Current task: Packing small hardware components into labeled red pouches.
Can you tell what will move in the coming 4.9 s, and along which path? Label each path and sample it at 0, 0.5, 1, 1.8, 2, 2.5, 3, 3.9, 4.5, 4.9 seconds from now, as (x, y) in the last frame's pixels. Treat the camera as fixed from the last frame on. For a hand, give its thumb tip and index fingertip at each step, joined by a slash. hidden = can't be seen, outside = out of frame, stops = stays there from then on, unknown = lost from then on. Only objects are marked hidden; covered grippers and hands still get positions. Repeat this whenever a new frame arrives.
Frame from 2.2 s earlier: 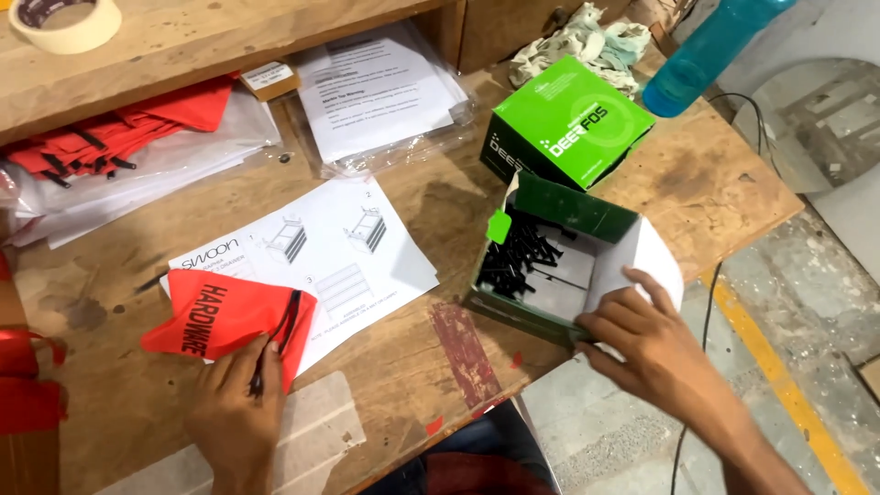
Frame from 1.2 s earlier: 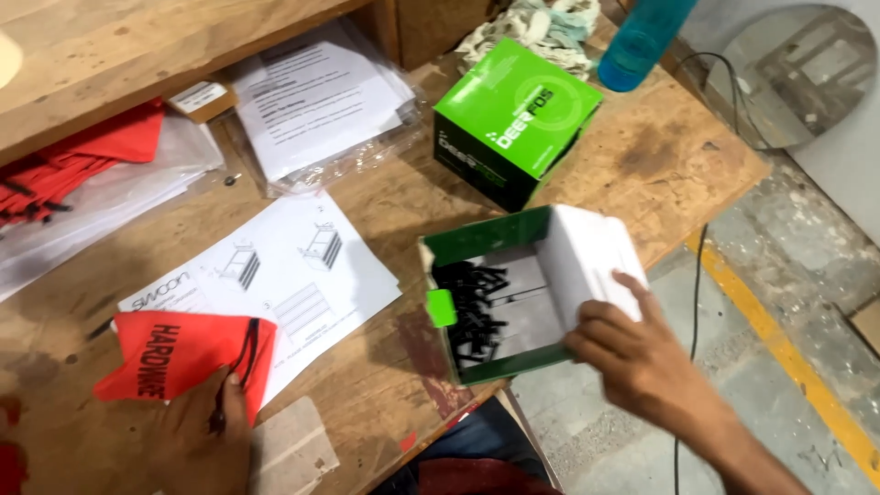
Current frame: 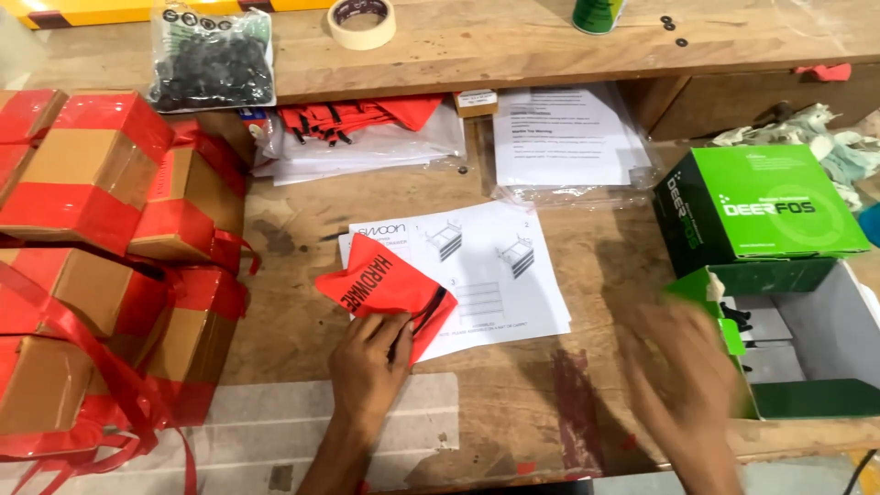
small red HARDWARE pouch: (389, 292) (385, 288) (377, 289) (364, 296) stops
small open cardboard box: (476, 102) (470, 105) (459, 116) (455, 296) (447, 368) (445, 374) (447, 354) (428, 344) stops
larger red HARDWARE pouch: hidden hidden (468, 101) (490, 278) (481, 357) (467, 359) (658, 358) (558, 422) (556, 445) (570, 424)
left hand: (408, 325)/(407, 314) (407, 327)/(406, 316) (404, 326)/(402, 314) (413, 344)/(346, 291) (448, 409)/(415, 310) (453, 407)/(417, 327) (449, 402)/(402, 315) (533, 442)/(542, 430) outside (559, 493)/(567, 422)
right hand: (628, 343)/(635, 312) (450, 111)/(478, 91) (463, 115)/(487, 92) (485, 345)/(534, 236) (499, 426)/(515, 286) (490, 396)/(477, 361) (716, 362)/(704, 343) (579, 458)/(580, 414) (603, 460)/(586, 439) (620, 447)/(613, 415)

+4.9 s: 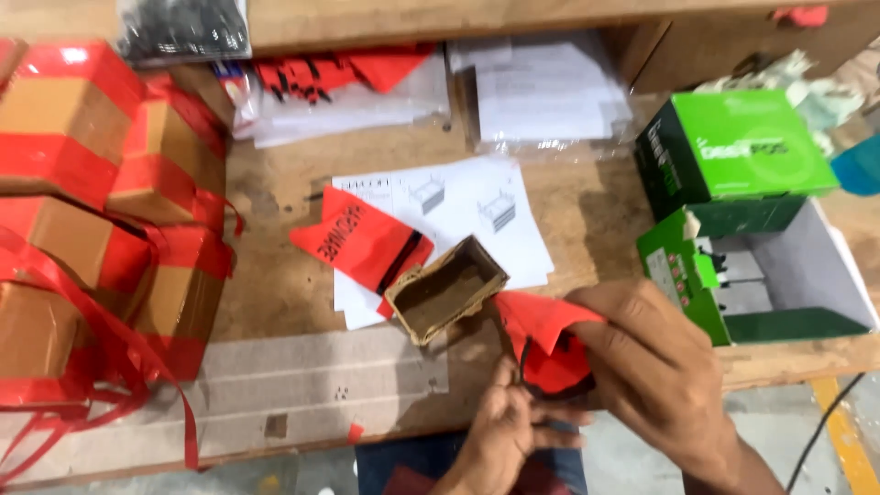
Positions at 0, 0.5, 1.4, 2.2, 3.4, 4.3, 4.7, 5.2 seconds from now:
larger red HARDWARE pouch: (547, 341) (566, 280) (536, 246) (510, 234) (516, 219) (479, 247) (560, 296) (624, 335)
bunch of black Allen keys: hidden hidden hidden (579, 284) (593, 241) (566, 178) (584, 191) (584, 191)
left hand: (538, 403)/(546, 349) (477, 270)/(487, 233) (550, 226)/(530, 198) (520, 216)/(494, 203) (490, 214)/(510, 196) (455, 244)/(469, 225) (537, 290)/(538, 268) (557, 324)/(622, 323)
right hand: (590, 351)/(583, 320) (679, 306)/(675, 282) (569, 241)/(547, 224) (606, 244)/(584, 233) (614, 226)/(598, 209) (556, 189)/(566, 159) (612, 352)/(643, 303) (685, 361)/(721, 320)

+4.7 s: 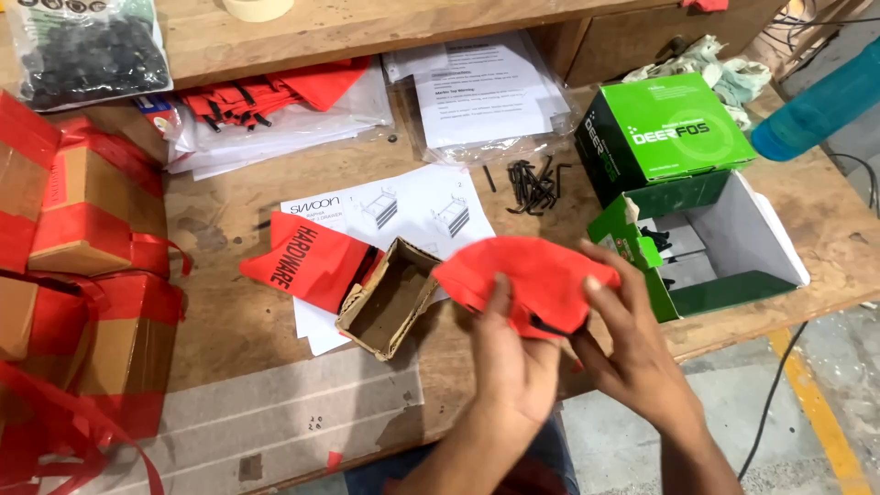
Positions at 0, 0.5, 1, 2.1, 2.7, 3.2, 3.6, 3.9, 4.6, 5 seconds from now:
small open cardboard box: (389, 298) (389, 298) (389, 298) (389, 298) (389, 296) (428, 266) (350, 122) (410, 95) (473, 73) (473, 73)
larger red HARDWARE pouch: (525, 283) (589, 312) (807, 272) (695, 229) stops
left hand: (493, 279)/(492, 257) (515, 309)/(577, 299) (535, 356)/(557, 337) (519, 375)/(530, 349) (403, 366)/(371, 326) (404, 331)/(396, 318) (348, 167)/(324, 143) (413, 140)/(386, 104) (445, 167)/(437, 139) (345, 285)/(321, 265)
right hand: (569, 327)/(585, 276) (635, 326)/(660, 282) outside (769, 237)/(779, 228) (535, 225)/(522, 203) (536, 212)/(532, 199) (534, 207)/(535, 197) (533, 206)/(534, 195) (547, 197)/(551, 191) (543, 189)/(546, 189)

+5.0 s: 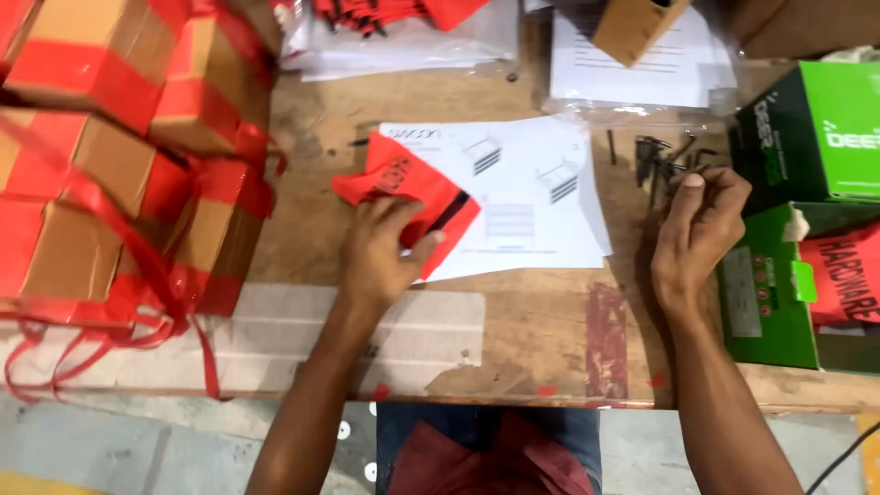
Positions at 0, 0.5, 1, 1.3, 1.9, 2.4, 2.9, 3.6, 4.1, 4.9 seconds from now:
small red HARDWARE pouch: (413, 193) (397, 195) (391, 186) (394, 186) (409, 184) (414, 188) (423, 199) (428, 219) (427, 258) (434, 260)
single black Allen key: (683, 173) (456, 219) (439, 219) (430, 218) (419, 229) hidden hidden hidden hidden hidden
left hand: (436, 232)/(417, 205) (421, 221)/(418, 214) (411, 214)/(407, 211) (406, 208)/(402, 205) (397, 206)/(397, 205) (411, 213)/(409, 210) (403, 212)/(405, 209) (452, 269)/(387, 172) (425, 241)/(405, 187) (428, 240)/(412, 193)
right hand: (690, 179)/(692, 180) (468, 224)/(463, 226) (450, 225)/(458, 200) (436, 228)/(450, 175) (419, 273)/(437, 184) (431, 231)/(450, 189) (461, 214)/(466, 180) (439, 181)/(433, 153) (447, 249)/(441, 211) (453, 253)/(459, 222)

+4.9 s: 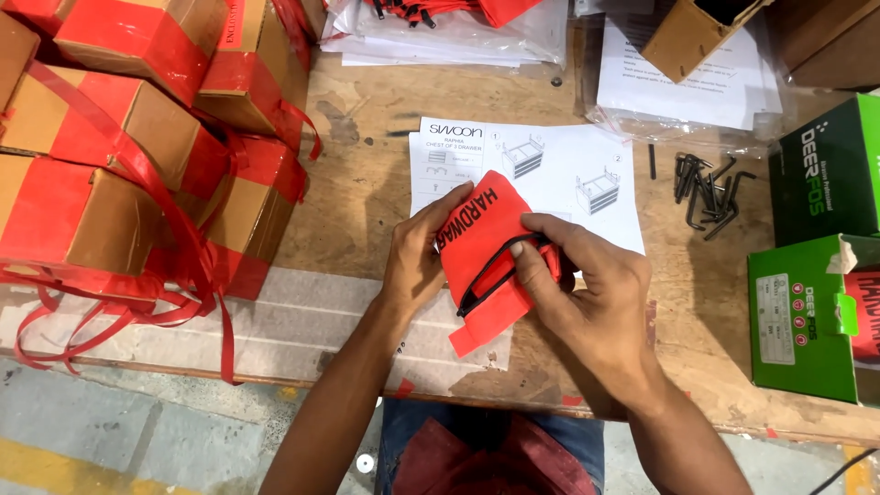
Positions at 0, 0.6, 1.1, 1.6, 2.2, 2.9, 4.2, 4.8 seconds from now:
small red HARDWARE pouch: (492, 256) (494, 256) (479, 208) (476, 173) (436, 191) (395, 185) (357, 156) (347, 155)
single black Allen key: hidden hidden hidden hidden hidden hidden (719, 163) (631, 160)
left hand: (475, 233)/(464, 183) (477, 236)/(463, 182) (440, 233)/(416, 167) (412, 188)/(422, 141) (379, 172)/(377, 139) (343, 197)/(358, 160) (402, 204)/(409, 191) (396, 195)/(400, 188)
right hand: (521, 250)/(528, 219) (524, 253)/(532, 221) (507, 231)/(507, 199) (508, 193)/(513, 178) (494, 234)/(511, 182) (499, 231)/(493, 205) (728, 183)/(730, 167) (652, 131)/(643, 127)

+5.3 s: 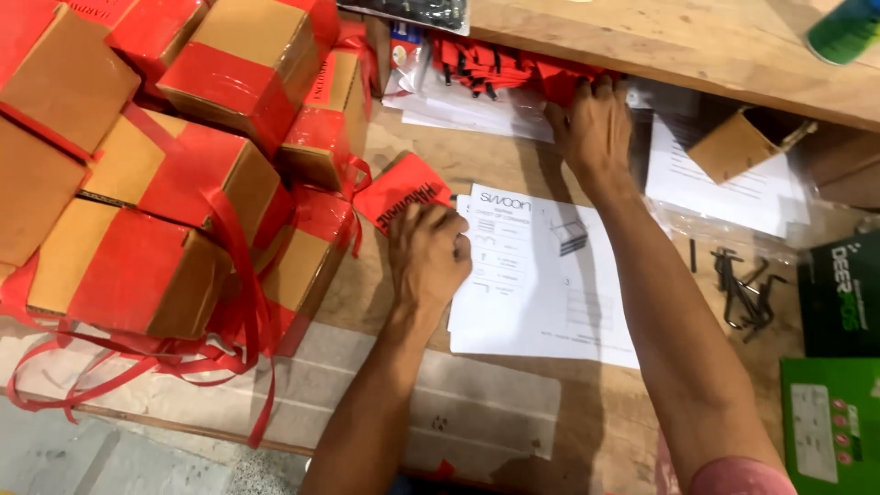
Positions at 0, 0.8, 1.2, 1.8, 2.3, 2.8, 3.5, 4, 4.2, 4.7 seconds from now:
small red HARDWARE pouch: (567, 85) (615, 226) (584, 265) (574, 261) (572, 255) (570, 255) (576, 266) (543, 256) (546, 225) (431, 190)
single black Allen key: hidden hidden hidden (616, 286) (595, 298) hidden hidden hidden hidden hidden
left hand: (457, 237)/(461, 228) (539, 270)/(510, 207) (573, 295)/(584, 284) (550, 277)/(543, 240) (571, 298)/(570, 288) (577, 300)/(575, 287) (572, 305)/(568, 268) (543, 282)/(544, 262) (534, 236)/(532, 206) (447, 225)/(434, 210)
right hand: (550, 109)/(582, 89) (694, 204)/(694, 215) (700, 239)/(699, 244) (618, 295)/(615, 276) (614, 313)/(612, 302) (587, 313)/(586, 287) (585, 313)/(594, 269) (616, 304)/(613, 282) (616, 301)/(610, 283) (612, 303)/(601, 287)

